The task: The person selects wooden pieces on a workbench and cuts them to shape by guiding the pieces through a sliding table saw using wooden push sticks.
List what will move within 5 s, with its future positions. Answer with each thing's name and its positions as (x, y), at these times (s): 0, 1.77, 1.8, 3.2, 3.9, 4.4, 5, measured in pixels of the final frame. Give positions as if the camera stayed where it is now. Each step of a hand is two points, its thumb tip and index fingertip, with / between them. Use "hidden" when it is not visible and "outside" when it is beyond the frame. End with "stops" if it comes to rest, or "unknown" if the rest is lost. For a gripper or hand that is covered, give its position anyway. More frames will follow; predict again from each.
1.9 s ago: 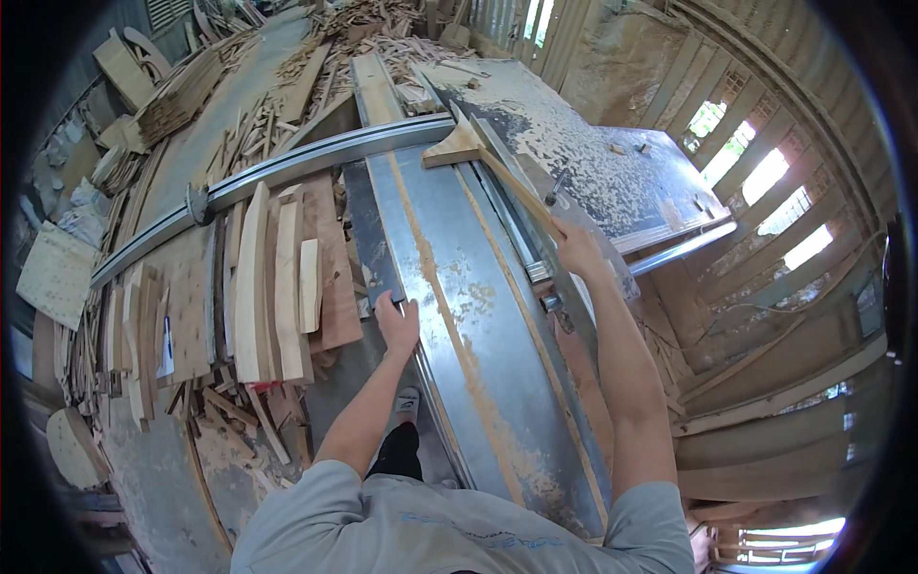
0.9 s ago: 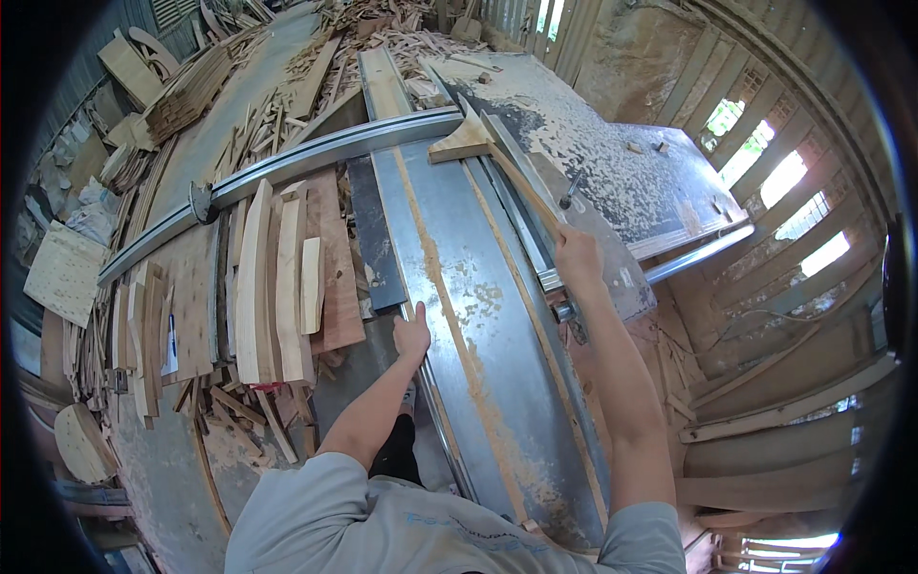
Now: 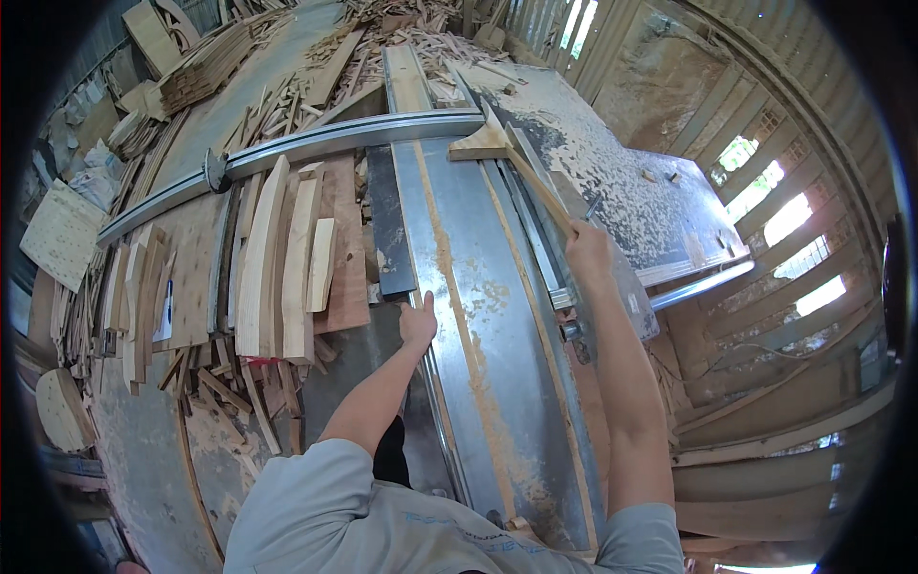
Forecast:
long wooden push stick: (541, 191) (516, 151) (520, 148) (522, 315) (530, 325) (529, 309) (521, 291)
curved triangular wood block: (482, 142) (442, 133) (442, 133) (431, 79) hidden hidden hidden
cut wood strip with jagged end: hidden (485, 115) (485, 115) (485, 115) (479, 120) (456, 93) (388, 165)
metal sliding saw table with crosscut fence: (485, 309) (499, 297) (501, 296) (461, 290) stops
left hand: (430, 292)/(408, 308) (431, 287)/(415, 300) (431, 288)/(416, 301) (404, 110)/(405, 116) (463, 100)/(464, 101) (433, 100)/(424, 107) (373, 212)/(381, 228)
right hand: (575, 231)/(572, 231) (541, 178)/(543, 172) (548, 181)/(550, 175) (540, 413)/(552, 414) (526, 420)/(535, 423) (528, 414)/(533, 418) (531, 392)/(538, 395)

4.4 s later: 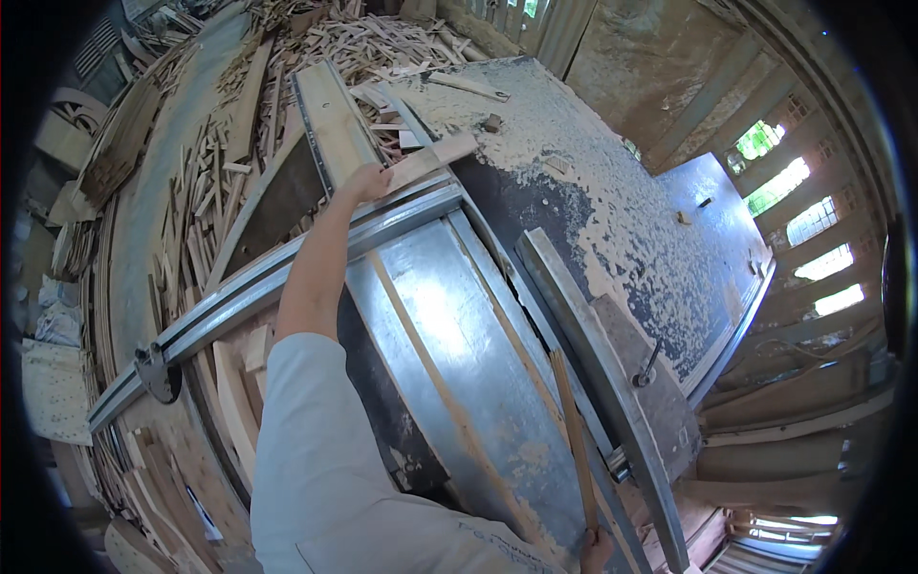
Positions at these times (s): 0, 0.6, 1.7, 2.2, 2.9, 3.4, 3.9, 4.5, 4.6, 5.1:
long wooden push stick: (578, 442) (573, 454) (576, 463) (576, 464) (571, 507) (567, 524) (575, 560) stops
cut wood strip with jagged end: (427, 161) (383, 415) (380, 490) (358, 474) (368, 471) (385, 454) (415, 510) stops
short rectangular wood strip: (333, 462) (333, 462) (333, 462) (318, 444) (331, 447) (340, 428) (377, 499) stops
metal sliding saw table with crosscut fence: (473, 387) (473, 387) (473, 387) (473, 387) (473, 387) (473, 387) (557, 522) outside stops
left hand: (392, 172)/(381, 182) (385, 443)/(400, 448) (380, 461)/(345, 437) (362, 440)/(320, 423) (380, 457)/(327, 442) (392, 446)/(354, 420) (495, 525)/(490, 510) outside outside outside
right hand: (587, 534)/(592, 532) (589, 523)/(596, 521) (588, 525)/(595, 522) (589, 526)/(597, 523) (573, 566)/(579, 564) outside/(569, 573) outside outside outside outside

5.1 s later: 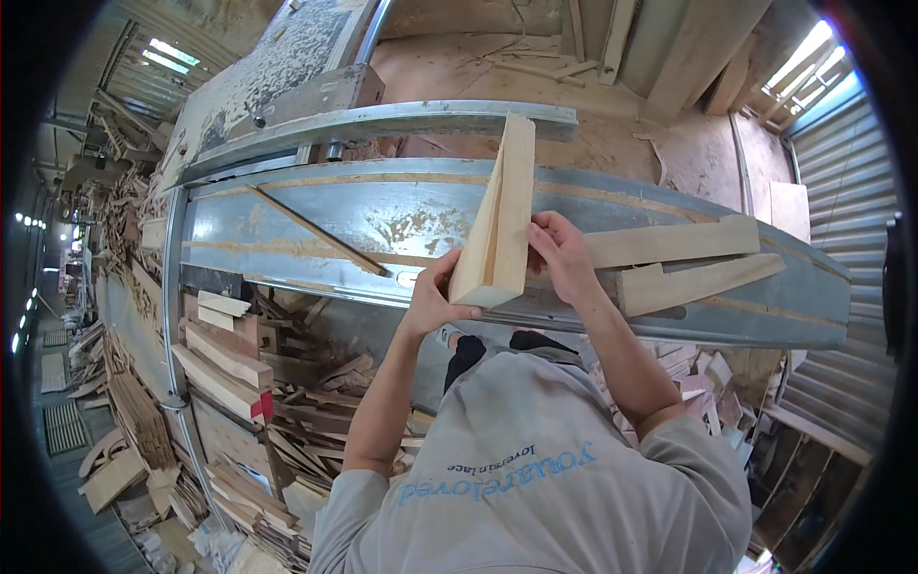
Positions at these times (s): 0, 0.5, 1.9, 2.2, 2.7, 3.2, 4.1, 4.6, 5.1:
long wooden push stick: (318, 231) (318, 231) (318, 231) (318, 231) (318, 231) (318, 231) (312, 208) (292, 194) (309, 198)
curved triangular wood block: (496, 227) (447, 226) (328, 243) (318, 233) (342, 229) (247, 255) (221, 185) (230, 193) (230, 193)
metal sliding saw table with crosscut fence: (430, 230) (430, 230) (430, 230) (421, 223) (363, 214) (367, 223) (251, 223) stops
left hand: (485, 315)/(473, 246) (464, 310)/(447, 253) (340, 319)/(347, 269) (334, 304)/(333, 280) (390, 303)/(371, 257) (289, 291)/(272, 276) (229, 198)/(222, 207) (175, 231)/(178, 207) (70, 311)/(57, 279)
right hand: (530, 226)/(523, 229) (494, 222)/(490, 229) (683, 333)/(680, 338) (674, 314)/(663, 326) (686, 309)/(685, 323) (693, 296)/(695, 308) (410, 249)/(422, 238) (385, 227)/(399, 221) (416, 238)/(427, 243)

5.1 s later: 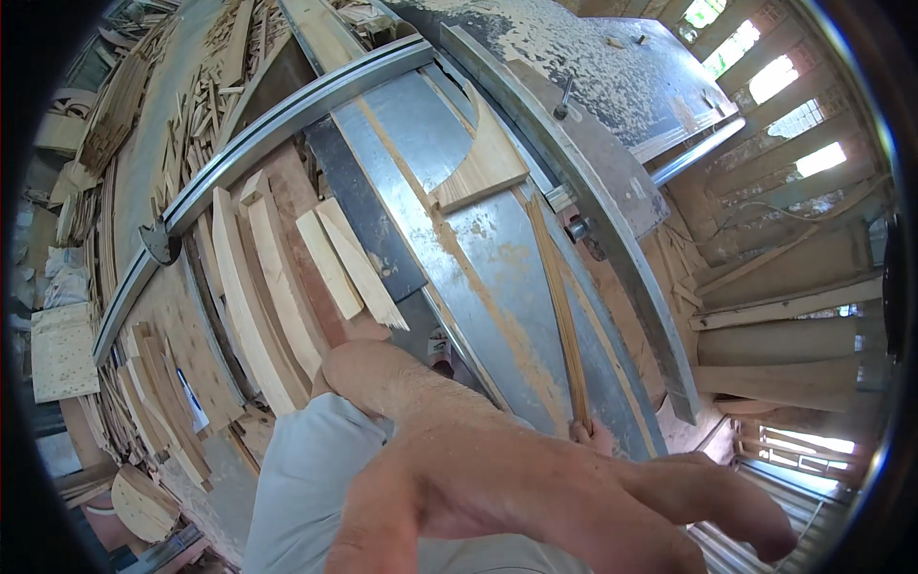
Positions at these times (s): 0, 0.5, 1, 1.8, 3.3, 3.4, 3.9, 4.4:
long wooden push stick: (562, 313) (580, 290) (586, 320) (550, 202) (534, 134) (532, 129) (543, 118) (543, 112)
curved triangular wood block: (483, 165) (483, 165) (485, 162) (476, 107) (440, 68) stops
metal sliding saw table with crosscut fence: (509, 287) (509, 287) (509, 287) (509, 287) (480, 224) (479, 222) (480, 229) (491, 233)
left hand: outside outside/(697, 551) (453, 219)/(429, 211) (458, 157)/(438, 139) (438, 129)/(412, 108) (439, 127)/(414, 106) (433, 125)/(407, 103) (432, 119)/(405, 102)
right hand: (578, 424)/(577, 430) (587, 421)/(587, 425) (590, 411)/(590, 411) (573, 339)/(571, 346) (594, 256)/(594, 239) (595, 250)/(595, 232) (607, 208)/(606, 189) (604, 191)/(601, 174)

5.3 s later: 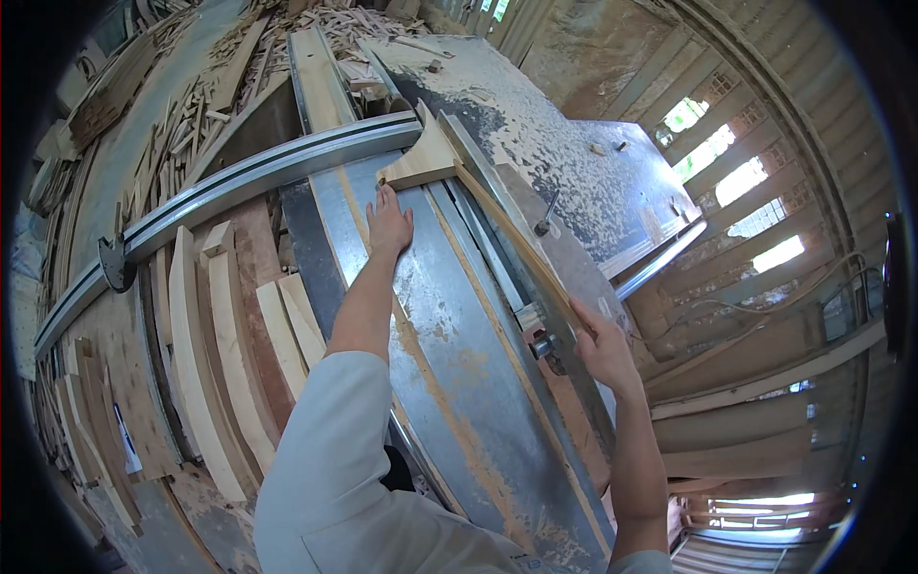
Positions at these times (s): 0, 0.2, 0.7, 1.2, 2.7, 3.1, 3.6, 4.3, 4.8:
long wooden push stick: (522, 244) (520, 247) (524, 254) (528, 252) (508, 231) (506, 227) (501, 228) (454, 183) (555, 279)
curved triangular wood block: (425, 156) (426, 159) (430, 169) (434, 172) (421, 158) (416, 157) (412, 158) (385, 146) (385, 146)
metal sliding saw table with crosscut fence: hidden hidden (455, 353) (447, 347) (433, 323) (435, 316) (435, 310) (448, 306) (436, 319)
right hand: (583, 330)/(577, 305) (583, 336)/(577, 309) (571, 312)/(566, 306) (564, 305)/(558, 300) (546, 280)/(539, 275) (541, 276)/(536, 272) (538, 272)/(532, 268) (501, 216)/(499, 211) (655, 342)/(650, 328)

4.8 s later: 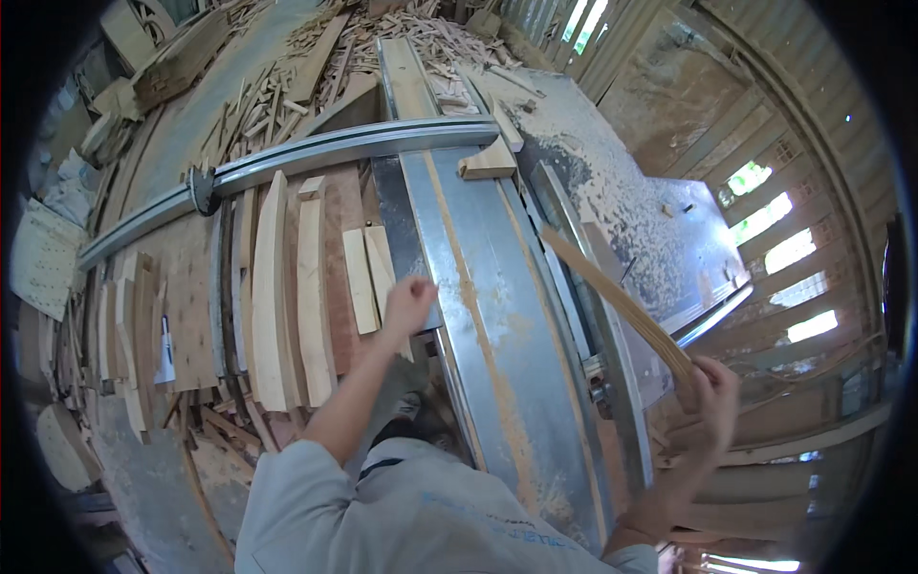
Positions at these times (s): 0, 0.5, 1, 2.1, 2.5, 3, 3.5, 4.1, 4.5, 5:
long wooden push stick: (624, 304) (647, 303) (636, 237) (639, 271) (643, 329) (598, 398) (583, 414) (552, 467) (547, 490) (547, 490)
curved triangular wood block: (489, 162) (484, 160) (467, 110) hidden hidden hidden hidden hidden hidden hidden
cut pale wood strip: (508, 128) (508, 128) (508, 128) (489, 104) (469, 87) (321, 246) (346, 292) (321, 267) stops
metal sliding saw table with crosscut fence: (505, 323) (505, 323) (505, 323) (505, 323) (505, 323) (505, 323) (505, 323) (505, 323) (525, 502) (553, 555)
left hand: (434, 289)/(428, 284) (461, 182)/(448, 162) (447, 125)/(443, 130) (467, 107)/(459, 107) (435, 112)/(427, 131) (310, 284)/(309, 296) (328, 300)/(310, 286) (387, 292)/(348, 268) (443, 312)/(419, 281) (509, 476)/(502, 457)
right hand: (699, 367)/(695, 356) (740, 341)/(737, 329) (739, 248)/(736, 246) (749, 326)/(745, 319) (738, 375)/(740, 374) (631, 492)/(631, 478) (582, 504)/(588, 489) (531, 537)/(544, 536) outside outside

